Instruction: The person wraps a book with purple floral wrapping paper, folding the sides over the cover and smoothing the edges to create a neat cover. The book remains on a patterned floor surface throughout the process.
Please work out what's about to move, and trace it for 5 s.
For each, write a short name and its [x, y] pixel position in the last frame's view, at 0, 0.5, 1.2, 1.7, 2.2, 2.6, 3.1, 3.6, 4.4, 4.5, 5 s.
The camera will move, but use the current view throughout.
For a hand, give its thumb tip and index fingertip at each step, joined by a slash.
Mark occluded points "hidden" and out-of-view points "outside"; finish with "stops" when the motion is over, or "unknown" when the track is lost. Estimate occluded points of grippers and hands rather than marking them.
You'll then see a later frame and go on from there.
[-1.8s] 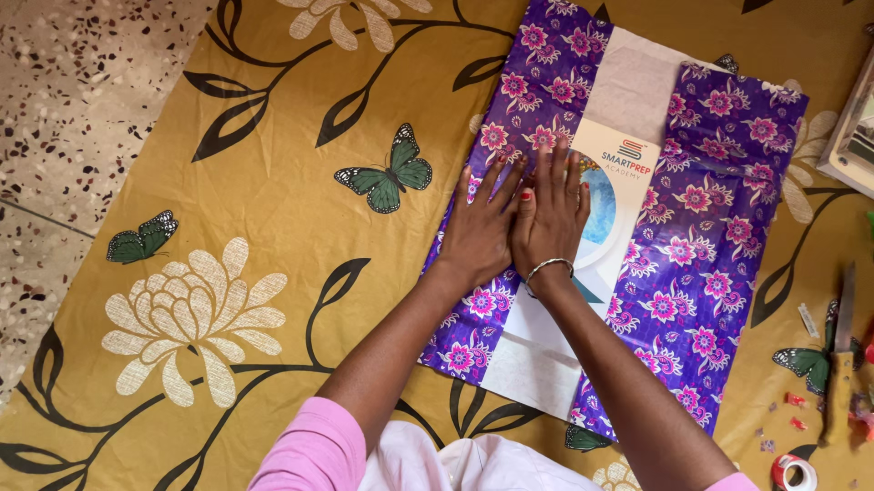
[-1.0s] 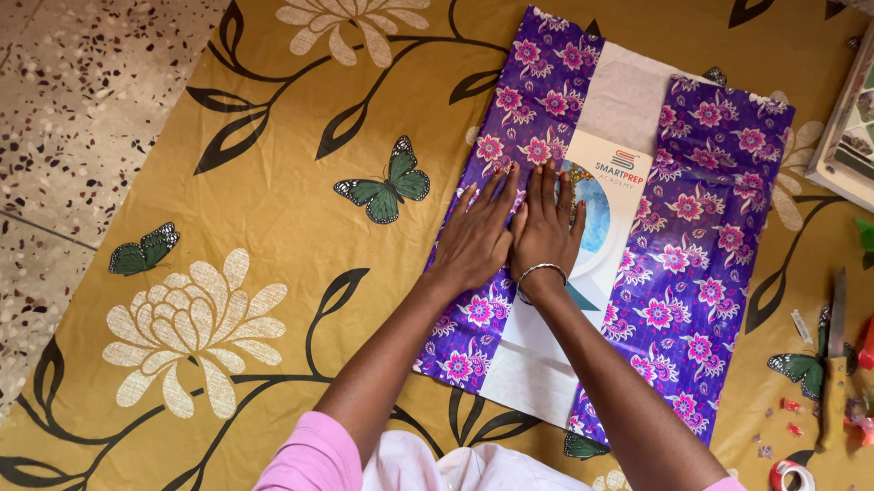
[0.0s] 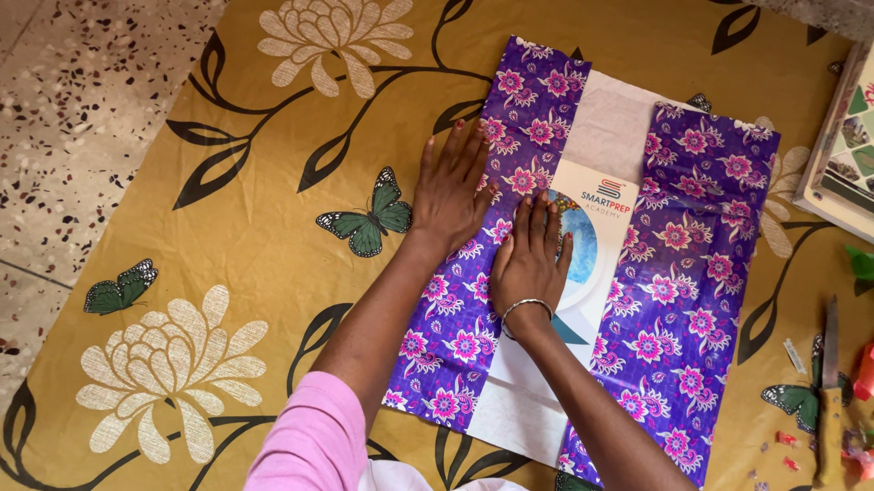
left hand: [495, 182]/[483, 136] [514, 194]/[521, 149] [510, 187]/[503, 138] [499, 179]/[483, 131] [503, 184]/[506, 138] [511, 186]/[515, 140] [524, 185]/[529, 148] [530, 188]/[531, 138] [504, 229]/[509, 179] [508, 227]/[510, 178] [465, 226]/[469, 178]
right hand: [509, 235]/[529, 196] [505, 240]/[527, 199] [517, 196]/[536, 160] [519, 197]/[536, 158] [520, 198]/[536, 158] [521, 196]/[536, 159] [533, 190]/[538, 160] [531, 191]/[553, 158] [529, 202]/[549, 161] [531, 213]/[555, 169] [520, 236]/[531, 195]

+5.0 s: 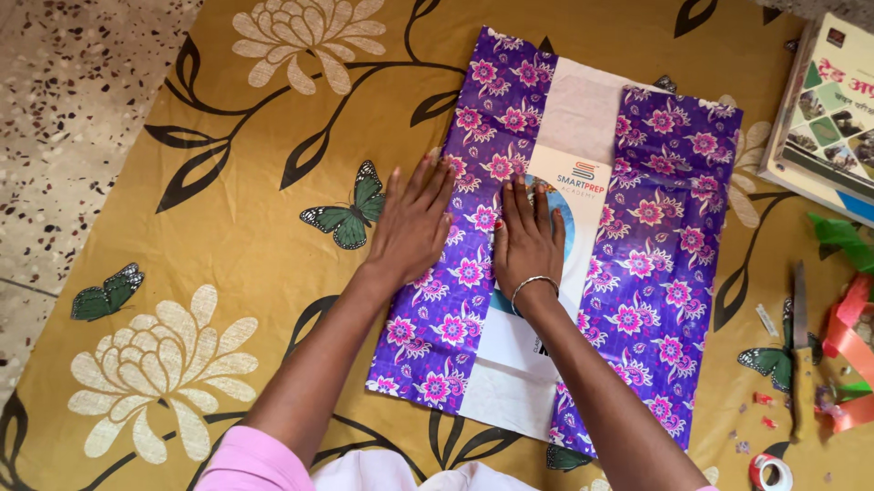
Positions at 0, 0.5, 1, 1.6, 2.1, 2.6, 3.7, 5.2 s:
left hand: [448, 216]/[449, 170] [482, 251]/[476, 200] [481, 243]/[477, 193] [478, 284]/[471, 233] [489, 184]/[484, 140] [491, 196]/[489, 147] [430, 282]/[413, 232] [446, 141]/[446, 146]
right hand: [501, 223]/[510, 184] [499, 226]/[506, 184] [493, 273]/[492, 233] [496, 272]/[495, 231] [497, 274]/[497, 231] [497, 275]/[496, 233] [501, 279]/[499, 236] [488, 283]/[488, 240]

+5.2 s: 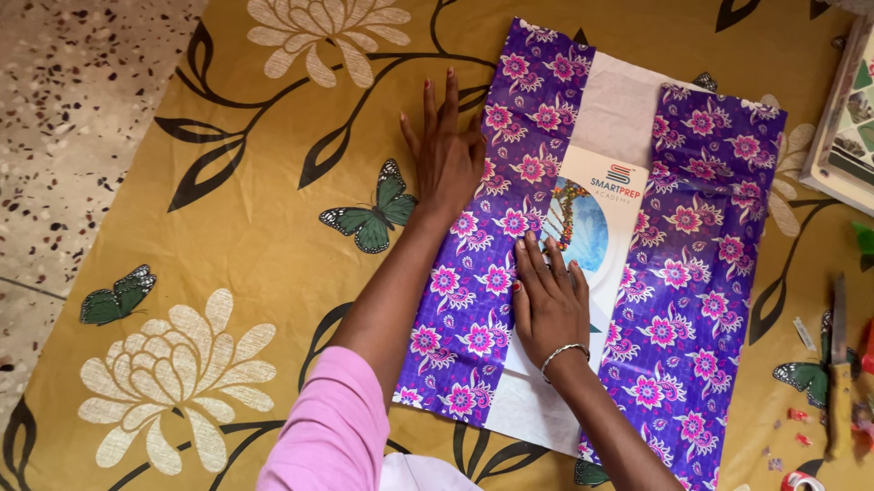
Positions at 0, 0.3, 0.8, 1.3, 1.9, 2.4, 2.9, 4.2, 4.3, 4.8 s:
left hand: [477, 138]/[476, 144] [486, 115]/[484, 105] [498, 199]/[493, 151] [511, 248]/[512, 202] [511, 250]/[514, 202] [512, 250]/[515, 202] [537, 259]/[547, 208] [531, 260]/[542, 214] stops
right hand: [519, 285]/[520, 241] [518, 285]/[517, 241] [520, 283]/[521, 240] [531, 283]/[548, 241] [582, 301]/[597, 272] [583, 294]/[593, 264] [597, 291]/[609, 262] [710, 300]/[753, 303] [708, 299]/[753, 303] [713, 295]/[729, 306]

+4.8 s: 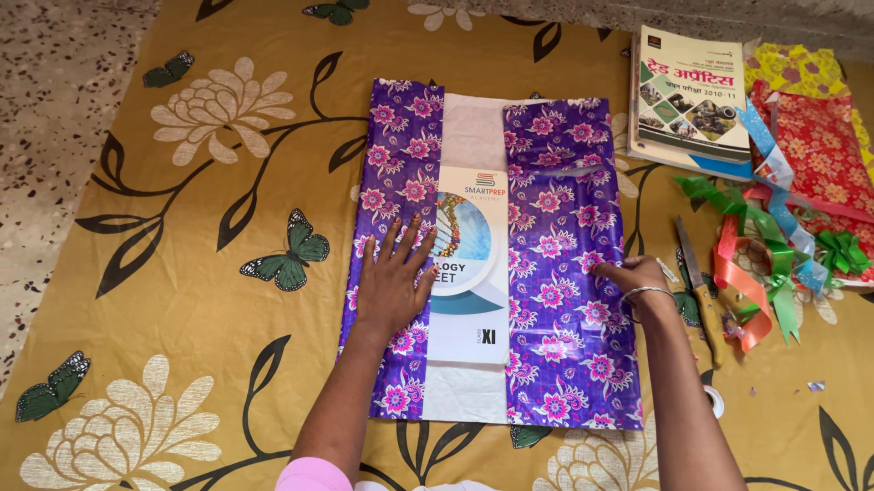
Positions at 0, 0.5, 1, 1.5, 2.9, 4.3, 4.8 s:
purple floral wrapping paper: [492, 255] [493, 254] [446, 254] [440, 247] [440, 242] [432, 238] [435, 250]
left hand: [434, 269]/[434, 229] [436, 270]/[436, 230] [440, 271]/[418, 231] [438, 267]/[417, 238] [380, 229]/[374, 229] [449, 249]/[414, 224] [436, 244]/[427, 242]
right hand: [591, 270]/[607, 277] [594, 243]/[601, 227] [480, 241]/[498, 209] [479, 243]/[495, 213] [431, 254]/[455, 225] [402, 286]/[417, 238] [492, 285]/[516, 250]

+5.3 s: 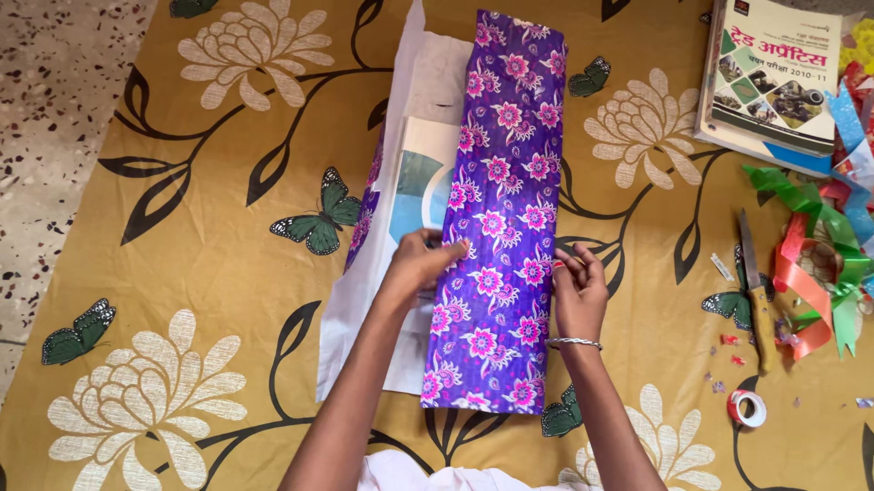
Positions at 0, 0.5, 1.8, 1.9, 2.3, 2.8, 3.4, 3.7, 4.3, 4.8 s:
purple floral wrapping paper: [462, 218] [443, 215] [428, 220] [427, 219] [414, 228] [491, 242] [497, 242] [497, 235] [496, 239] [474, 236]
left hand: [467, 244]/[448, 238] [454, 248]/[459, 249] [455, 203]/[456, 207] [453, 201]/[453, 199] [483, 206]/[517, 206] [565, 267]/[572, 241] [592, 279]/[571, 259] [611, 320]/[568, 297] [563, 268]/[570, 225] [521, 227]/[527, 203]
right hand: [562, 265]/[576, 246] [561, 268]/[574, 248] [505, 236]/[536, 201] [506, 234]/[536, 199] [554, 223]/[558, 198] [712, 313]/[676, 266] [770, 373]/[722, 312] [765, 373]/[716, 313] [731, 330]/[684, 278] [635, 248]/[601, 216]

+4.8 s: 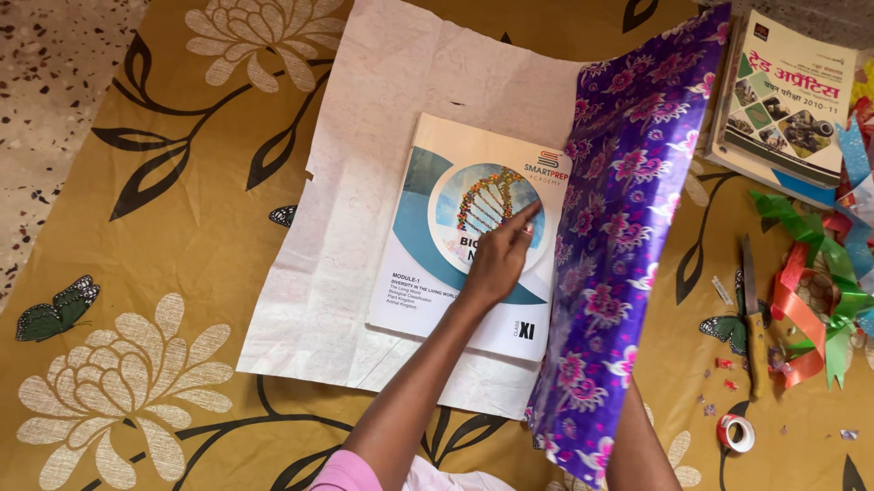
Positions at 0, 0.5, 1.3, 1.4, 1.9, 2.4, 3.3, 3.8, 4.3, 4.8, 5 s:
purple floral wrapping paper: [478, 236] [426, 221] [418, 220] [417, 221] [415, 221] [415, 222] [406, 230] stops
left hand: [526, 230]/[533, 206] [480, 194]/[504, 215] [450, 196]/[456, 201] [452, 196]/[458, 199] [457, 174]/[458, 181] [452, 166]/[453, 170] [458, 136]/[461, 143] [453, 135]/[456, 145] [471, 104]/[455, 137] [472, 104]/[462, 119] [470, 99]/[463, 106]
right hand: [643, 262]/[608, 225] [582, 230]/[568, 205] [489, 236]/[529, 211] [484, 237]/[527, 210] [478, 238]/[526, 212] [480, 233]/[524, 203] [487, 188]/[533, 162] [489, 179]/[538, 149] [489, 166]/[536, 140] stops

